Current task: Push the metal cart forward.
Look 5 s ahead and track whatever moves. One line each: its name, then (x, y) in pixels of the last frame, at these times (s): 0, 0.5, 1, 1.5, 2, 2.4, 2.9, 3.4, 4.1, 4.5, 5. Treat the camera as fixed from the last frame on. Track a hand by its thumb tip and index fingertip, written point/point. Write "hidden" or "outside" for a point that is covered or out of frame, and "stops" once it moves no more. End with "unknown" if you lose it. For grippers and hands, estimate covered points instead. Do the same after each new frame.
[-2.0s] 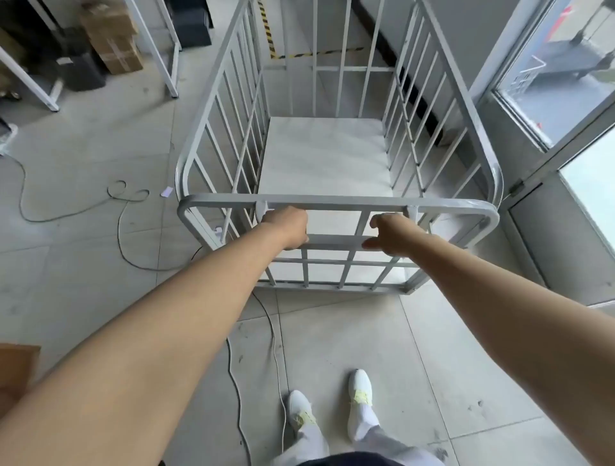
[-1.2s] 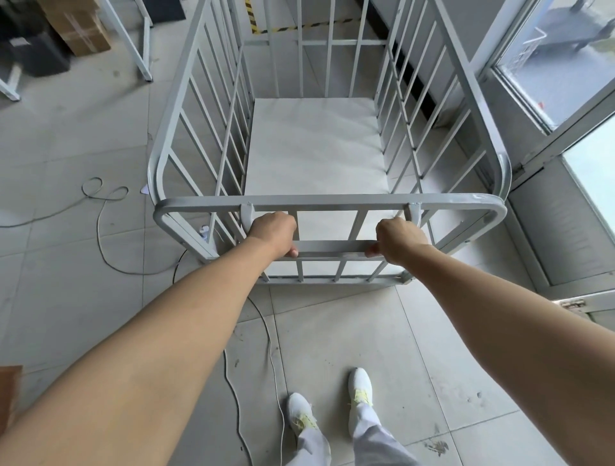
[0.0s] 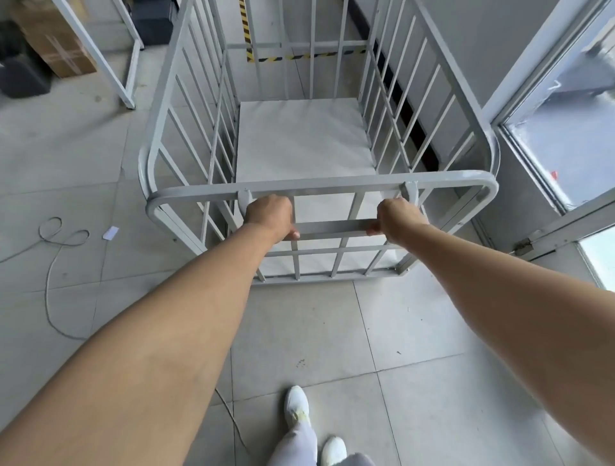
gray metal cage cart: (306, 154) (327, 95) (318, 46) (306, 7) outside outside outside outside outside outside outside
left hand: (299, 234)/(286, 231) (322, 164)/(312, 164) (309, 110)/(305, 111) (284, 64)/(282, 66) (265, 31)/(260, 18) (244, 10)/(239, 9) outside outside outside outside outside
right hand: (378, 227)/(385, 223) (391, 159)/(394, 158) (373, 105)/(377, 102) (338, 62)/(347, 60) (312, 28)/(323, 18) (283, 7)/outside outside outside outside outside outside

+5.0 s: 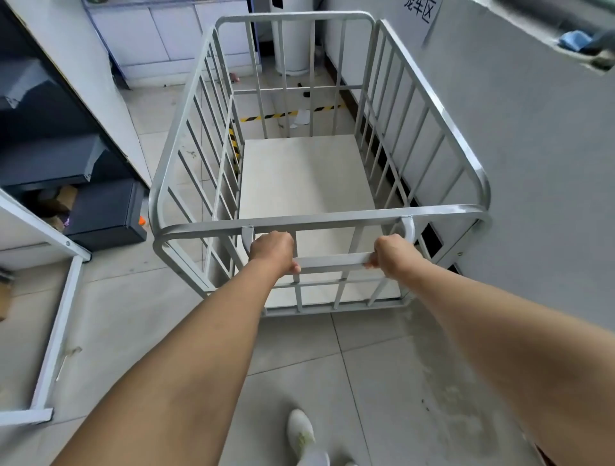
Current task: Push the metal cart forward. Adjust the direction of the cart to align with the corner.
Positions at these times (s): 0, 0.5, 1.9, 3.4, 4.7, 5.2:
gray metal cage cart: (306, 187) (314, 139) (276, 76) (335, 67) (341, 75) (344, 77)
left hand: (297, 268)/(286, 260) (317, 204)/(307, 200) (221, 121)/(230, 126) (357, 97)/(347, 99) (357, 109)/(344, 116) (357, 109)/(344, 116)
right hand: (370, 261)/(380, 263) (374, 200)/(384, 201) (291, 125)/(295, 130) (396, 98)/(396, 98) (377, 95)/(376, 91) (379, 93)/(381, 86)

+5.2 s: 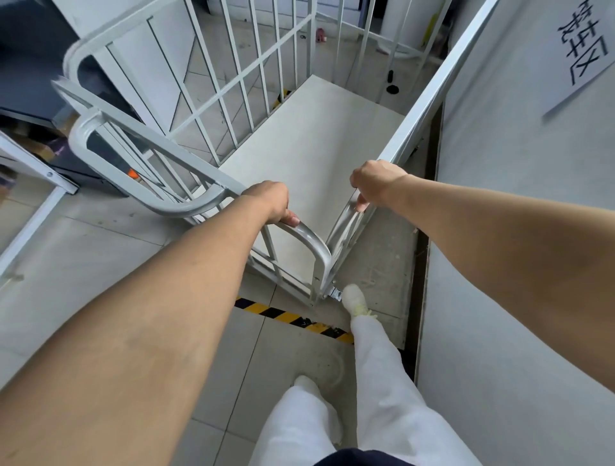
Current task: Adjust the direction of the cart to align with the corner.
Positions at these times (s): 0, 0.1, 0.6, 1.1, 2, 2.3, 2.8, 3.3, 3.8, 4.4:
gray metal cage cart: (306, 160) (306, 161) (313, 155) (313, 157) (322, 148) (322, 149) (321, 160) (313, 170) (307, 174) (305, 177)
left hand: (300, 223)/(280, 221) (299, 223)/(281, 221) (300, 223)/(280, 222) (300, 222)/(283, 222) (293, 221)/(285, 219) (293, 221)/(286, 219) (294, 221)/(283, 219) (292, 220)/(280, 218) stops
right hand: (359, 207)/(369, 197) (358, 207)/(363, 192) (359, 206)/(371, 195) (356, 207)/(361, 191) (349, 208)/(363, 190) (351, 207)/(365, 192) (352, 206)/(360, 192) (351, 210)/(355, 189) (350, 216)/(355, 196) (351, 210)/(356, 193)

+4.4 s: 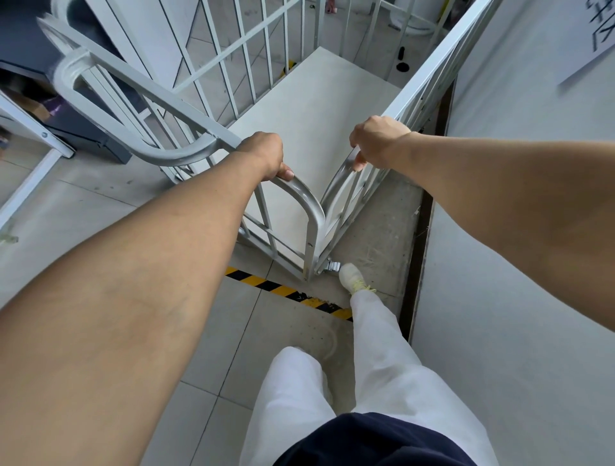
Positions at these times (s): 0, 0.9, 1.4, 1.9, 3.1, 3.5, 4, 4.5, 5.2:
gray metal cage cart: (309, 128) (298, 129) (298, 125) (311, 106) (315, 116) (290, 124) (279, 142) (285, 134) (281, 149)
left hand: (290, 176)/(279, 175) (264, 160)/(268, 166) (271, 167)/(269, 168) (273, 179)/(272, 177) (256, 182)/(252, 177) (230, 189)/(227, 184) (232, 189)/(230, 184) (230, 183)/(234, 183) (240, 189)/(239, 184)
right hand: (355, 166)/(361, 150) (338, 167)/(347, 147) (339, 166)/(348, 145) (339, 174)/(355, 142) (322, 173)/(333, 157) (296, 181)/(311, 165) (299, 184)/(312, 166) (308, 179)/(319, 161) (312, 188)/(321, 168)

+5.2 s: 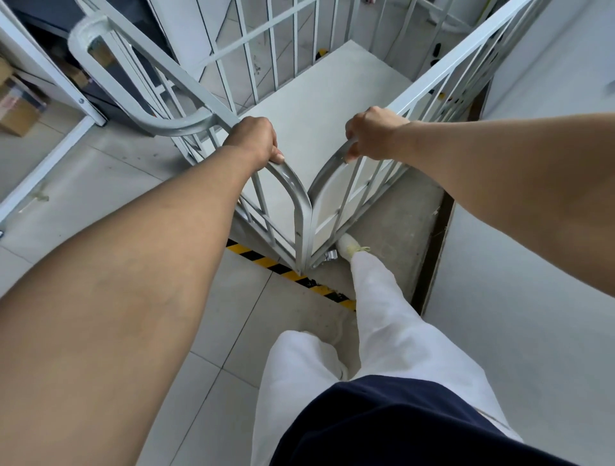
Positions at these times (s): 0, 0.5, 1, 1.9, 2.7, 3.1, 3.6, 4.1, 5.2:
gray metal cage cart: (317, 120) (304, 115) (303, 105) (315, 97) (309, 94) (304, 97) (305, 97) (310, 91) (256, 71)
left hand: (272, 157)/(272, 153) (247, 157)/(252, 153) (253, 159)/(257, 155) (253, 157)/(255, 153) (255, 155)/(255, 150) (253, 159)/(252, 152) (251, 156)/(256, 151) (252, 153)/(254, 148) (129, 88)/(142, 79)
right hand: (343, 162)/(353, 144) (320, 158)/(335, 142) (325, 156)/(339, 141) (324, 155)/(338, 139) (323, 157)/(336, 141) (321, 157)/(336, 142) (322, 155)/(337, 139) (321, 153)/(335, 136) (190, 103)/(214, 98)

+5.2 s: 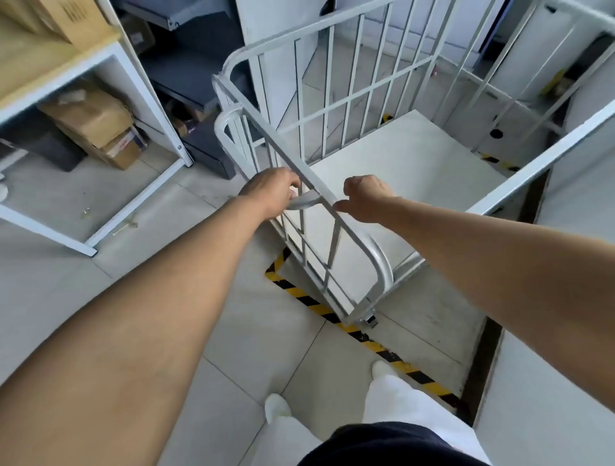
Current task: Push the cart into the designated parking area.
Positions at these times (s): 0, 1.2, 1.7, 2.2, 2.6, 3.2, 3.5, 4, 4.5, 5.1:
gray metal cage cart: (394, 184) (248, 83) (268, 65) (268, 52) (271, 51) (272, 66) (272, 72) stops
left hand: (291, 189)/(297, 180) (183, 56)/(194, 58) (218, 29)/(230, 32) (241, 47)/(258, 50) (246, 46)/(254, 53) (246, 73)/(252, 78) (243, 84)/(248, 89) (252, 83)/(261, 82) (260, 74)/(259, 82) (257, 76)/(255, 78)
right hand: (334, 203)/(349, 196) (201, 74)/(221, 77) (223, 79)/(242, 84) (219, 74)/(227, 88) (219, 75)/(228, 89) (215, 104)/(223, 114) (214, 119)/(222, 127) (217, 112)/(218, 128) (231, 98)/(228, 116) (230, 99)/(223, 111)

